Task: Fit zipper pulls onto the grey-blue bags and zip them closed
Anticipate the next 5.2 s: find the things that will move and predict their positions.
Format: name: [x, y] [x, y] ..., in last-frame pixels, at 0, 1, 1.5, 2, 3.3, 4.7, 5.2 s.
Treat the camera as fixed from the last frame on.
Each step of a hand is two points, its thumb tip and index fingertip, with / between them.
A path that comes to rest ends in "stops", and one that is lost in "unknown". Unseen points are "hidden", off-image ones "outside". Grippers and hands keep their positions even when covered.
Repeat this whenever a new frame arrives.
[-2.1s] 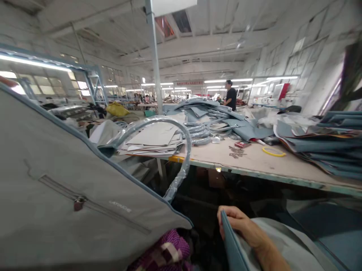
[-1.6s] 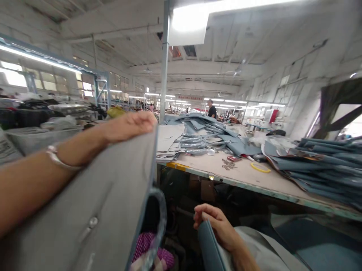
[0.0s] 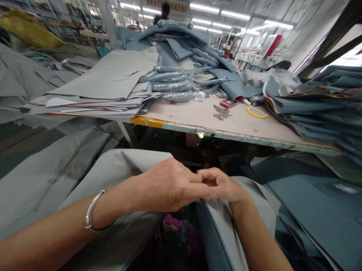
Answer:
grey-blue bag panel with inner zip pocket: [116, 226] [127, 209] [133, 184] [137, 187] [159, 162] stops
grey-blue bag panel with handle: [232, 230] [237, 214] hidden hidden [220, 156] [218, 156] [217, 155]
left hand: [199, 196]/[207, 201] [189, 165]/[182, 165] [188, 140]/[178, 140] [191, 148]/[186, 149] [196, 136]/[191, 141] [197, 135]/[194, 140] [197, 135]/[194, 140]
right hand: [201, 195]/[200, 192] [217, 188]/[216, 199] unknown

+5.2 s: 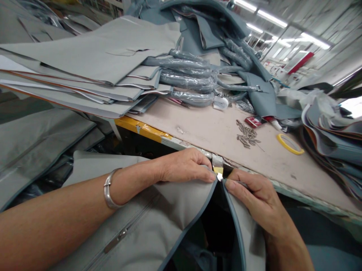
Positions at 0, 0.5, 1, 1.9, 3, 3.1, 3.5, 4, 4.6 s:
grey-blue bag panel with inner zip pocket: [139, 226] [137, 227] [140, 225] [149, 223] [159, 214] [160, 213] [162, 212] [163, 211] [150, 211]
grey-blue bag panel with handle: [249, 237] [249, 238] [248, 239] [246, 236] [242, 233] [242, 232] [243, 231] [246, 234] [252, 236]
left hand: [217, 182]/[209, 184] [215, 182]/[208, 184] [215, 182]/[208, 184] [221, 178]/[209, 182] [224, 181]/[213, 180] [225, 181]/[212, 181] [227, 182]/[211, 180] [227, 175]/[216, 177] [264, 113]/[255, 116]
right hand: [227, 181]/[234, 198] [227, 186]/[237, 199] [224, 181]/[232, 195] [227, 178]/[228, 193] [224, 181]/[223, 189] [224, 182]/[224, 190] [226, 180]/[226, 192] [229, 175]/[229, 188] [251, 146]/[248, 152]

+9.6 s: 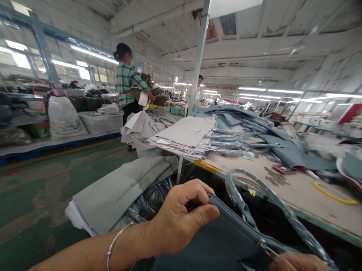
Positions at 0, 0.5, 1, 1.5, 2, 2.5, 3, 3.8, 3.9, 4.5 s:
grey-blue bag panel with inner zip pocket: [255, 218] [235, 176] [273, 234] outside outside outside outside [230, 198] [233, 198] [240, 217]
grey-blue bag panel with handle: [221, 248] [205, 228] outside outside outside outside outside outside outside outside
silver metal zipper pull: hidden [336, 248] outside outside outside outside outside outside outside hidden

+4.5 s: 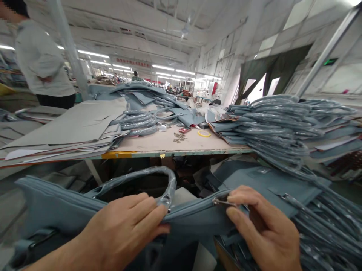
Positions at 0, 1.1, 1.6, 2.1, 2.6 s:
grey-blue bag panel with inner zip pocket: [105, 198] [132, 192] [115, 194] [98, 195] [107, 195]
grey-blue bag panel with handle: [153, 252] [154, 258] [119, 247] [105, 256] [127, 261]
silver metal zipper pull: [222, 202] hidden [210, 190] [193, 189] [199, 196]
left hand: [166, 223]/[167, 215] [196, 222]/[188, 210] [191, 212]/[189, 200] [179, 199]/[178, 197] [179, 206]/[179, 199]
right hand: [232, 205]/[232, 203] [208, 204]/[202, 203] [218, 189]/[217, 193] [199, 182]/[199, 184] [195, 197]/[194, 195]

